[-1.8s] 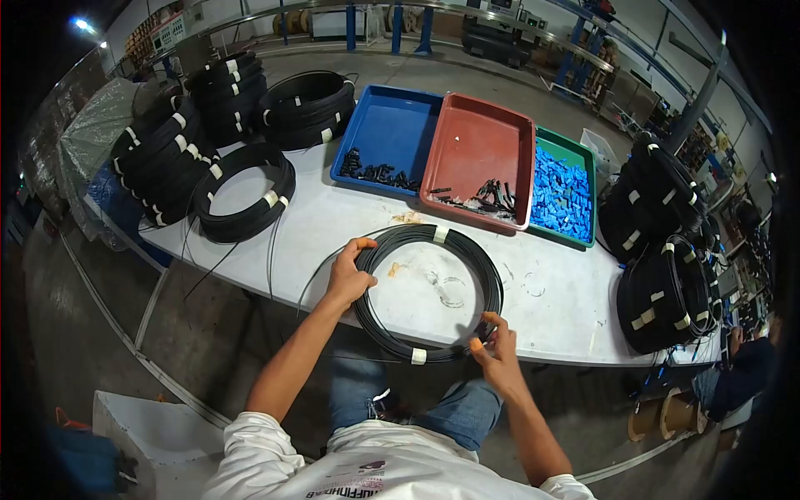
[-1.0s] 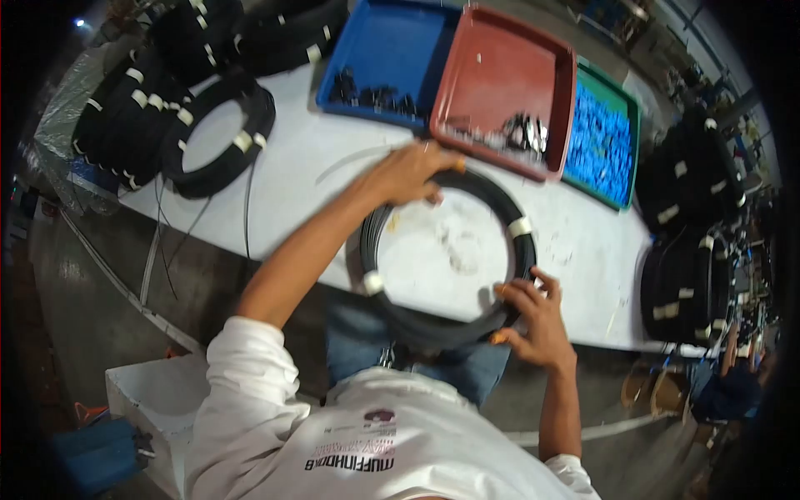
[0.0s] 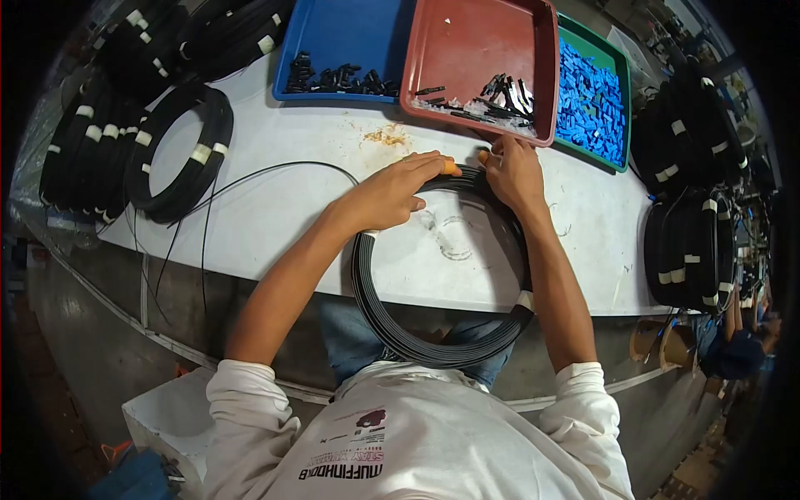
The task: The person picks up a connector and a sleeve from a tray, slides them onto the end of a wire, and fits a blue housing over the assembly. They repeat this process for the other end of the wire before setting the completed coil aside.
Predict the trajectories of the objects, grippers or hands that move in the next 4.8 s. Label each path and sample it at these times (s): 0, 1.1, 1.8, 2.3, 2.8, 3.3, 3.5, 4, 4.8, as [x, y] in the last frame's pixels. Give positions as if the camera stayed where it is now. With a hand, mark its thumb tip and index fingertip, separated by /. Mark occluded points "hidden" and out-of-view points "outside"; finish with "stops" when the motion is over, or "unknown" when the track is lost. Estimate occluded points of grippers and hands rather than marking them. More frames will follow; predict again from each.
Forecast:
taped coil of black wire: [444, 265] [449, 244] [442, 236] [438, 231] [456, 249] [456, 257] [456, 257] [453, 261] [449, 254]
small black connector: hidden hidden hidden hidden hidden [454, 109] [457, 138] [466, 158] hidden
left hand: [420, 206]/[453, 173] [342, 74]/[358, 68] [320, 77]/[333, 66] [347, 76]/[354, 65] [350, 75]/[355, 72] [457, 122]/[457, 110] [454, 144]/[455, 134] [459, 162]/[459, 152] [323, 77]/[330, 68]
right hand: [484, 157]/[497, 150] [503, 106]/[502, 98] [474, 95]/[471, 88] [436, 99]/[432, 90] [459, 128]/[448, 116] [514, 147]/[513, 139] [510, 157]/[512, 149] [481, 160]/[477, 152] [481, 156]/[481, 147]

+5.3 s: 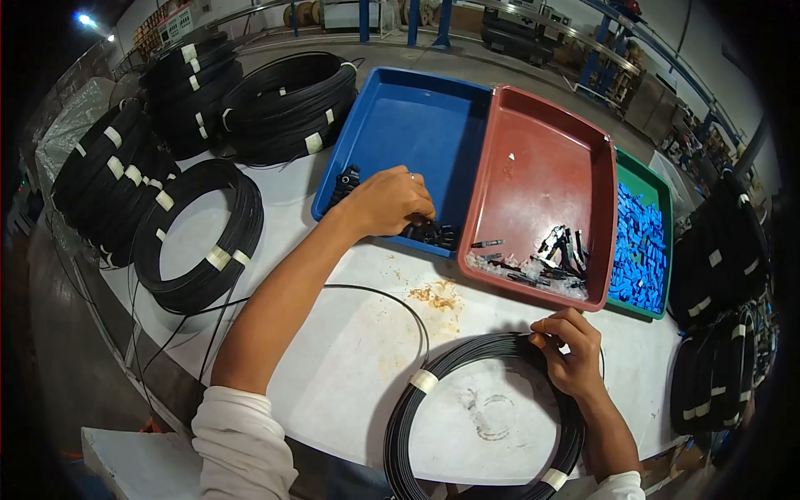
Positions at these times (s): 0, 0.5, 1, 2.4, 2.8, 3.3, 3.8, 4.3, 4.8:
taped coil of black wire: [484, 422] [492, 435] [494, 438] [496, 445] [497, 443] [498, 441] [501, 440] [494, 439] [493, 440]
small black connector: hidden [489, 249] [536, 322] [538, 338] [536, 336] hidden hidden hidden hidden
black connector sleeve: hidden hidden hidden hidden hidden hidden hidden [534, 279] [534, 306]
left hand: [414, 219]/[424, 217] [482, 248]/[489, 242] [532, 328]/[541, 304] [534, 336]/[544, 317] [532, 341]/[536, 326] [552, 266]/[560, 260] [547, 262]/[554, 255] [542, 267]/[543, 258] [528, 316]/[538, 290]
right hand: [533, 336]/[538, 327] [555, 322]/[556, 318] [564, 336]/[565, 329] [549, 342]/[554, 334] [547, 350]/[550, 340] [541, 356]/[543, 346] [543, 355]/[544, 345] [545, 349]/[548, 340] [548, 351]/[551, 342]

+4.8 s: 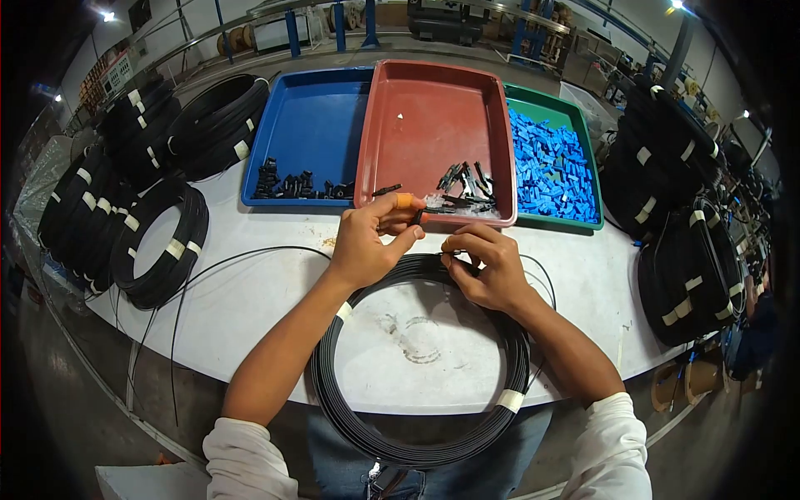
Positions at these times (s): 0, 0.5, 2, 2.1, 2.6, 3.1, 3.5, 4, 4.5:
black connector sleeve: [416, 219] [415, 222] [417, 247] [418, 245] [413, 239] [419, 242] [430, 255] [449, 250] [442, 256]
left hand: [415, 229]/[416, 204] [418, 231]/[409, 206] [428, 256]/[427, 225] [429, 253]/[424, 222] [425, 248]/[417, 214] [435, 252]/[415, 213] [444, 262]/[423, 221] [440, 263]/[437, 251] [437, 262]/[430, 258]
right hand: [449, 261]/[447, 250] [448, 259]/[446, 248] [449, 252]/[448, 243] [449, 253]/[448, 243] [445, 253]/[445, 239] [471, 248]/[465, 247] [477, 257]/[467, 257] [461, 255]/[463, 242] [470, 262]/[465, 256]

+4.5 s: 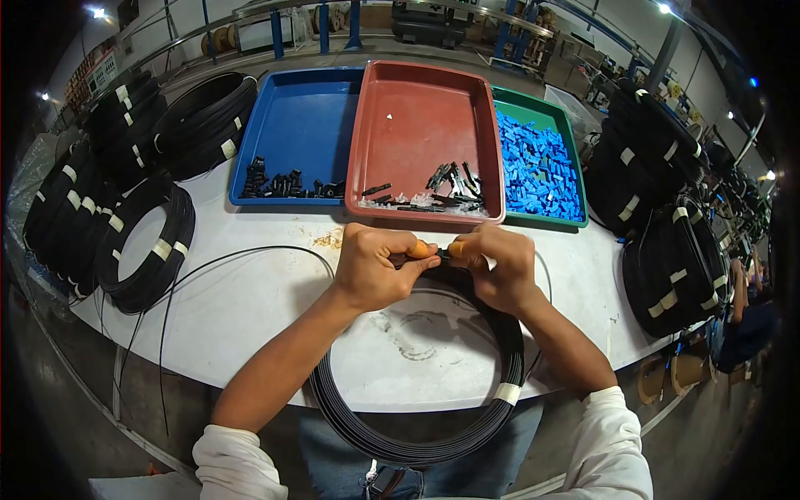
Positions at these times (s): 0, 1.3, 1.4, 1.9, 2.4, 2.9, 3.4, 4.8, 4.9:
taped coil of black wire: [416, 362] [416, 365] [416, 366] [419, 365] [419, 364] [420, 359] [423, 359] [426, 342] [424, 339]
black connector sleeve: [438, 252] hidden hidden hidden [437, 256] [443, 229] [430, 248] [481, 225] [478, 228]
left hand: [433, 258]/[426, 254] [415, 266]/[422, 271] [416, 268]/[423, 273] [419, 252]/[422, 252] [417, 255]/[422, 257] [423, 242]/[423, 217] [422, 252]/[424, 221] [401, 193]/[413, 193] [405, 196]/[414, 194]
right hand: [465, 258]/[461, 252] [459, 266]/[452, 260] [452, 268]/[450, 261] [453, 256]/[450, 253] [457, 259]/[455, 261] [464, 239]/[463, 226] [470, 264]/[444, 245] [506, 236]/[493, 216] [506, 239]/[490, 219]

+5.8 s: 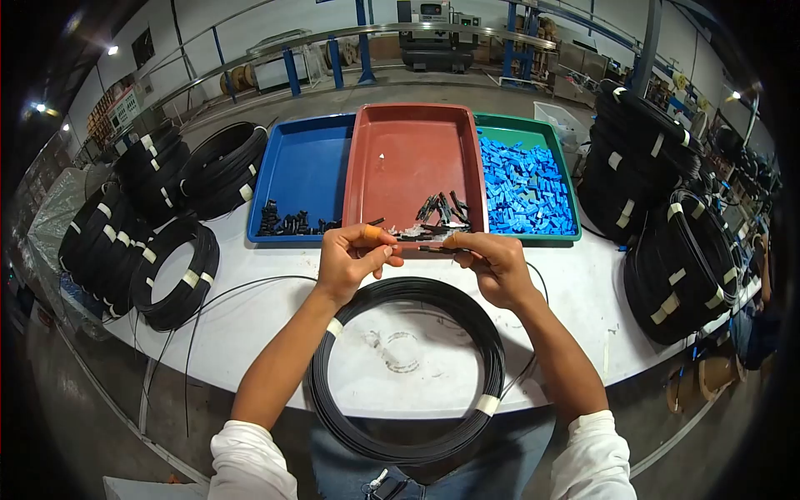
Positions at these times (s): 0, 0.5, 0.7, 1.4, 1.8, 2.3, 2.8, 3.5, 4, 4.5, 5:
taped coil of black wire: [406, 370] [399, 372] [397, 371] [400, 370] [400, 370] [401, 370] [402, 370] [413, 366] [423, 347] [429, 346] [417, 363]
black connector sleeve: [436, 250] [417, 269] [417, 270] [421, 265] [421, 267] [421, 264] [420, 271] [401, 314] [387, 340] [388, 331] [388, 322]
left hand: [387, 249]/[392, 243] [387, 270]/[393, 262] [388, 271]/[395, 264] [392, 269]/[398, 260] [398, 273]/[402, 263] [396, 270]/[400, 262] [398, 276]/[399, 268] [400, 245]/[411, 237] [538, 201]/[541, 197] [537, 196]/[550, 196] [519, 198]/[523, 190]
right hand: [466, 254]/[450, 241] [453, 278]/[432, 259] [451, 278]/[431, 259] [451, 282]/[432, 259] [459, 268]/[434, 258] [459, 267]/[436, 257] [459, 268]/[438, 262] [420, 318]/[408, 303] [411, 340]/[403, 329] [413, 338]/[404, 334] [422, 334]/[405, 315]

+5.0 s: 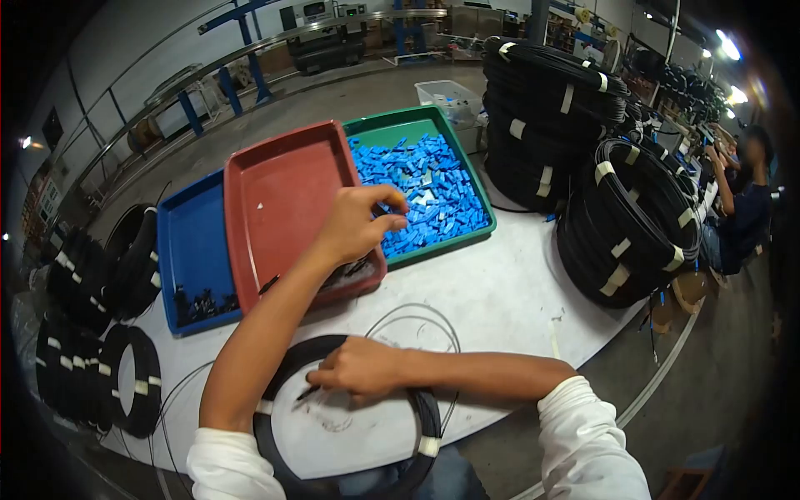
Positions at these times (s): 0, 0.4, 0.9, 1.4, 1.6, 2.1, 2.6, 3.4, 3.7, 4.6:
taped coil of black wire: [348, 422] [340, 429] [338, 430] [340, 435] [340, 435] [342, 434] [338, 432] stops
black connector sleeve: [306, 392] [307, 352] [309, 338] [302, 349] [301, 349] [301, 348] [313, 341] [312, 362] [312, 346] [318, 360]
blue connector housing: hidden [260, 344] [276, 349] [279, 358] [279, 359] [277, 356] [271, 356] [293, 368] [298, 349] [300, 374]
left hand: [400, 222]/[402, 212] [268, 348]/[254, 339] [279, 350]/[273, 342] [281, 360]/[277, 349] [281, 362]/[276, 349] [281, 357]/[274, 347] [282, 360]/[267, 352] [300, 374]/[286, 361] [294, 373]/[268, 346] [303, 380]/[285, 358]
right hand: [344, 393]/[319, 381] [321, 357]/[311, 345] [327, 338]/[315, 330] [338, 351]/[302, 347] [337, 356]/[301, 350] [343, 348]/[305, 347] [339, 338]/[322, 332] [326, 357]/[314, 350] [327, 348]/[321, 339] [337, 351]/[337, 357]

